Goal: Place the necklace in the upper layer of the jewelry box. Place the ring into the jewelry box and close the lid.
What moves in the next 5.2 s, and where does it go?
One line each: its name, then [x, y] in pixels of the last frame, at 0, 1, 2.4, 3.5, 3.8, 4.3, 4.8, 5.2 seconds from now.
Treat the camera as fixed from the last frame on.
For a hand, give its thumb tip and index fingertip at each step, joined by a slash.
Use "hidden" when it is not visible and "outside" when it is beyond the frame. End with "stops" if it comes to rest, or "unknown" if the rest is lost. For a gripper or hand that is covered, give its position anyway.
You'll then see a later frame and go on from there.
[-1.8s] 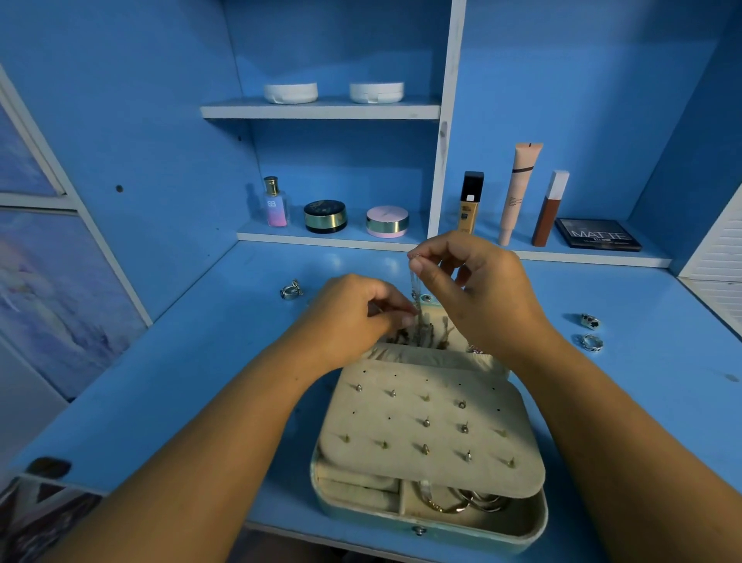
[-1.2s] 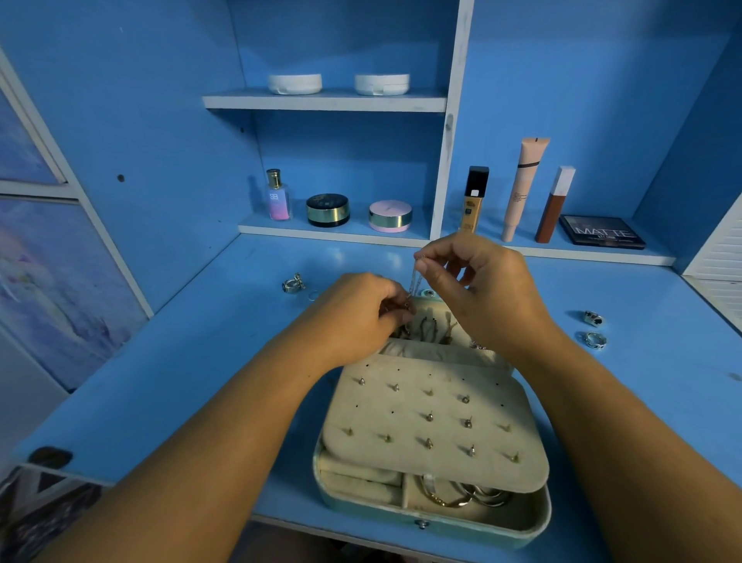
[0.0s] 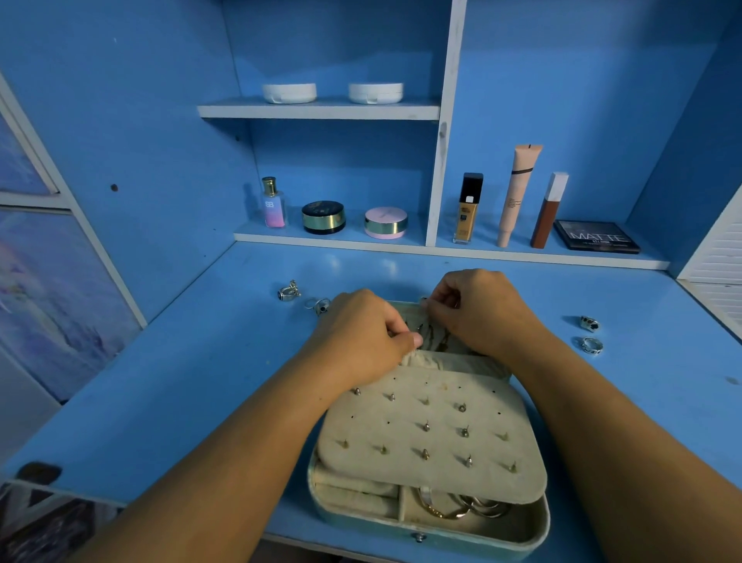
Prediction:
mint green jewelry box: [428, 447] [428, 447] [428, 447] [428, 447] [428, 447] [422, 426] [424, 413] [426, 419]
left hand: [423, 330]/[410, 342] [430, 336]/[418, 345] [344, 346]/[341, 319] [341, 334]/[350, 326] [356, 336]/[354, 326] [349, 338]/[355, 326] [332, 347]/[346, 326] [330, 361]/[339, 331]
right hand: [424, 299]/[432, 305] [431, 309]/[422, 309] [448, 302]/[441, 287] [500, 346]/[499, 343] [491, 341]/[479, 338] [520, 432]/[487, 382] [493, 336]/[508, 345] [497, 351]/[502, 345]

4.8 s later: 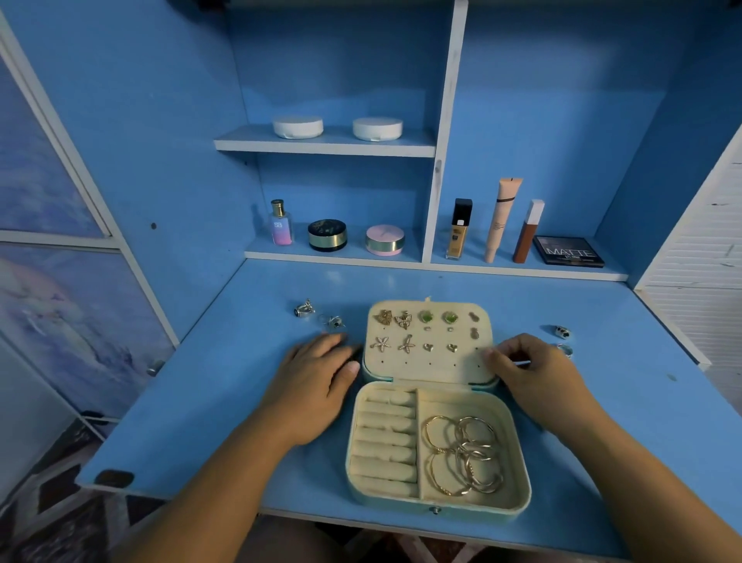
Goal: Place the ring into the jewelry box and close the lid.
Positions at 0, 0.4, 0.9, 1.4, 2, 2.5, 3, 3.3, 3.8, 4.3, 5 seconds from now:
silver band ring: [565, 351] [565, 351] [546, 350] [528, 350] [498, 348] [453, 355] [450, 358] [448, 358] [447, 359] [446, 359] [397, 392]
small ornate silver ring: [336, 322] [336, 322] [336, 322] [336, 322] [335, 337] [332, 344] [339, 343] [334, 345] [374, 373] [382, 402] [376, 398]
left hand: [353, 362]/[358, 340] [351, 374]/[352, 344] [352, 372]/[352, 346] [329, 329]/[327, 309] [341, 336]/[330, 337] [325, 346]/[332, 344] [340, 345]/[339, 321] [337, 348]/[337, 335] [375, 377]/[374, 367] [386, 407]/[385, 396] [347, 384]/[340, 346]
right hand: [484, 348]/[497, 355] [488, 360]/[491, 354] [560, 354]/[559, 361] [522, 350]/[528, 352] [495, 352]/[500, 348] [450, 360]/[452, 351] [445, 364]/[447, 356] [445, 365]/[447, 357] [445, 364]/[447, 354] [444, 364]/[445, 355] [392, 397]/[398, 388]

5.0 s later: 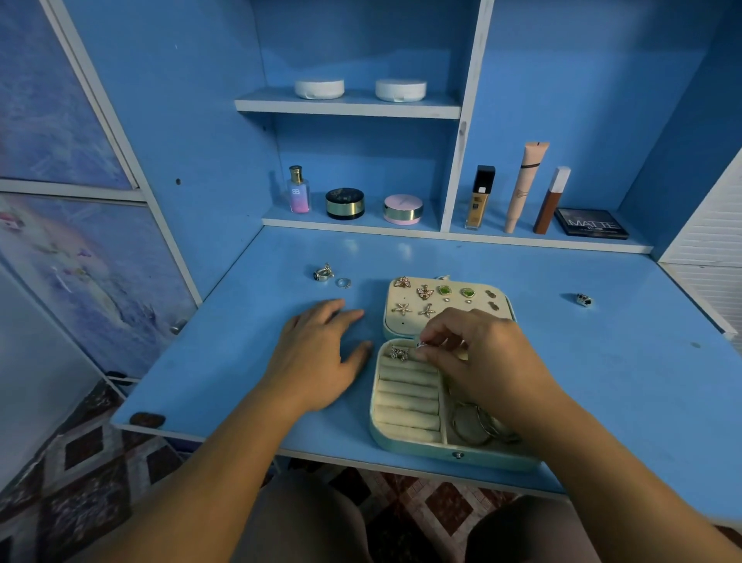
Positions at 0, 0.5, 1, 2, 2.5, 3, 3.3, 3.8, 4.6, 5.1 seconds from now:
wide silver ring with dark pattern: [583, 300] [583, 300] [583, 300] hidden hidden [473, 332] [468, 334] [467, 337] [417, 379] [420, 379]
thin silver ring: [343, 282] [343, 282] [343, 282] [343, 282] [358, 304] [376, 332] [390, 353] [397, 376] stops
left hand: [368, 341]/[360, 308] [369, 340]/[360, 305] [368, 340]/[361, 306] [354, 293]/[343, 274] [348, 290]/[339, 298] [352, 301]/[343, 309] [390, 338]/[384, 347] [400, 361]/[399, 361] [371, 338]/[359, 301] [371, 337]/[359, 300]
right hand: [415, 351]/[422, 342] [417, 361]/[420, 358] [432, 333]/[424, 332] [542, 294]/[532, 293] [500, 319]/[487, 311] [470, 338]/[456, 327] [470, 336]/[456, 327] [466, 342]/[453, 325] [417, 375]/[401, 357] [411, 377]/[399, 374]

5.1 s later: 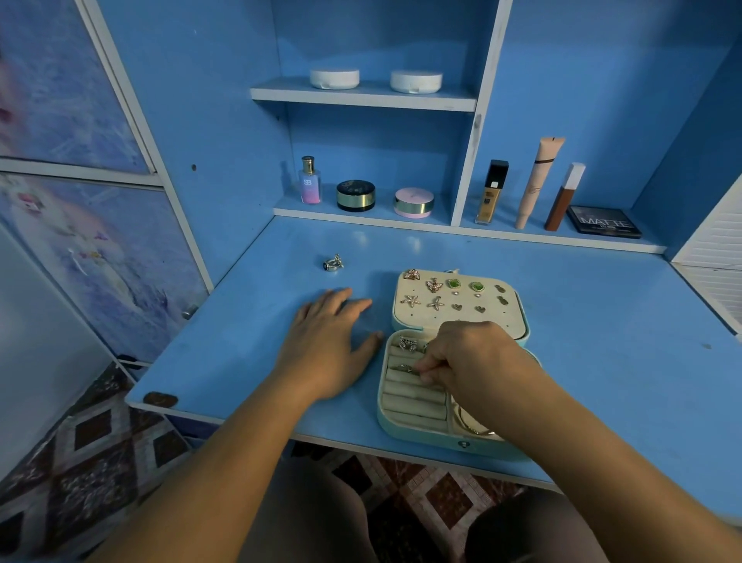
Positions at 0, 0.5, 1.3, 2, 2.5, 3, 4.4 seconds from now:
silver ring with black stone: [329, 266] [329, 266] [342, 277] [353, 287] [348, 286] [352, 293] hidden
large ornate silver ring: [336, 262] [336, 262] [336, 262] [360, 289] [358, 287] [450, 285] [466, 304]
left hand: [380, 327]/[368, 291] [382, 323]/[371, 292] [350, 277]/[331, 246] [355, 290]/[353, 283] [341, 299]/[336, 273] [360, 293]/[357, 289] [418, 396]/[423, 389]
right hand: [420, 367]/[407, 363] [465, 262]/[455, 262] [467, 260]/[469, 257] [425, 260]/[421, 253] [356, 289]/[357, 279] [453, 269]/[457, 288] [462, 311]/[459, 291]

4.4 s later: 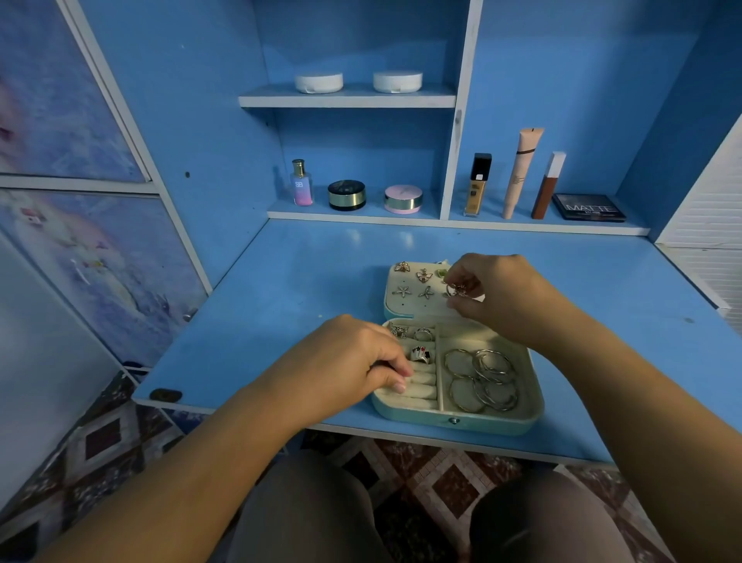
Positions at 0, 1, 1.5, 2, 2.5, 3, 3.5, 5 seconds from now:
mint green jewelry box: [456, 351] [456, 351] [451, 351] [450, 326] [454, 333] [455, 343] stops
large ornate silver ring: [452, 290] [434, 337] [423, 365] [423, 365] [423, 365] hidden hidden hidden
left hand: [409, 379]/[413, 372] [372, 322]/[362, 289] [373, 299]/[372, 299] [391, 275]/[388, 268] [383, 300]/[388, 272] [371, 333]/[388, 297] [403, 400]/[407, 329] [422, 394]/[426, 337]
right hand: [449, 298]/[446, 279] [417, 379]/[403, 382] [504, 296]/[509, 302] [500, 273]/[495, 267] [516, 296]/[521, 274] [523, 365]/[516, 315] [524, 406]/[511, 349] [454, 388]/[469, 352]

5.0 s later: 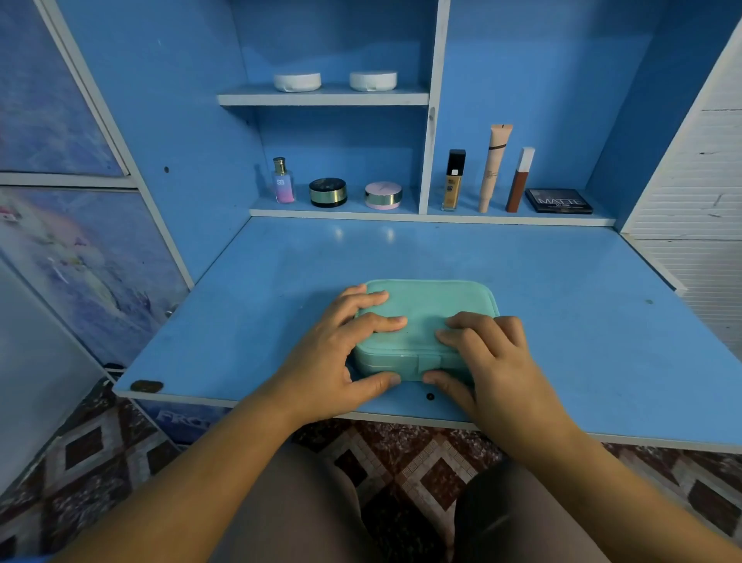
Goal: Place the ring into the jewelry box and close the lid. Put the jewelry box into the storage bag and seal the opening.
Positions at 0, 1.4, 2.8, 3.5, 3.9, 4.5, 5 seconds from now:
mint green jewelry box: [427, 329] hidden [415, 292] [415, 292] [416, 295] [453, 298] [463, 208]
beige storage bag with white handles: hidden outside [415, 76] [399, 196] [400, 195] [406, 194] [414, 180]
left hand: [399, 374]/[402, 320] outside [309, 98]/[309, 103] [337, 190]/[330, 174] [342, 178]/[336, 167] [346, 170]/[341, 164] [365, 159]/[360, 167]
right hand: [429, 366]/[443, 332] outside [494, 86]/outside [460, 229]/[472, 193] [441, 341]/[436, 256] [480, 365]/[493, 274] [449, 266]/[504, 193]

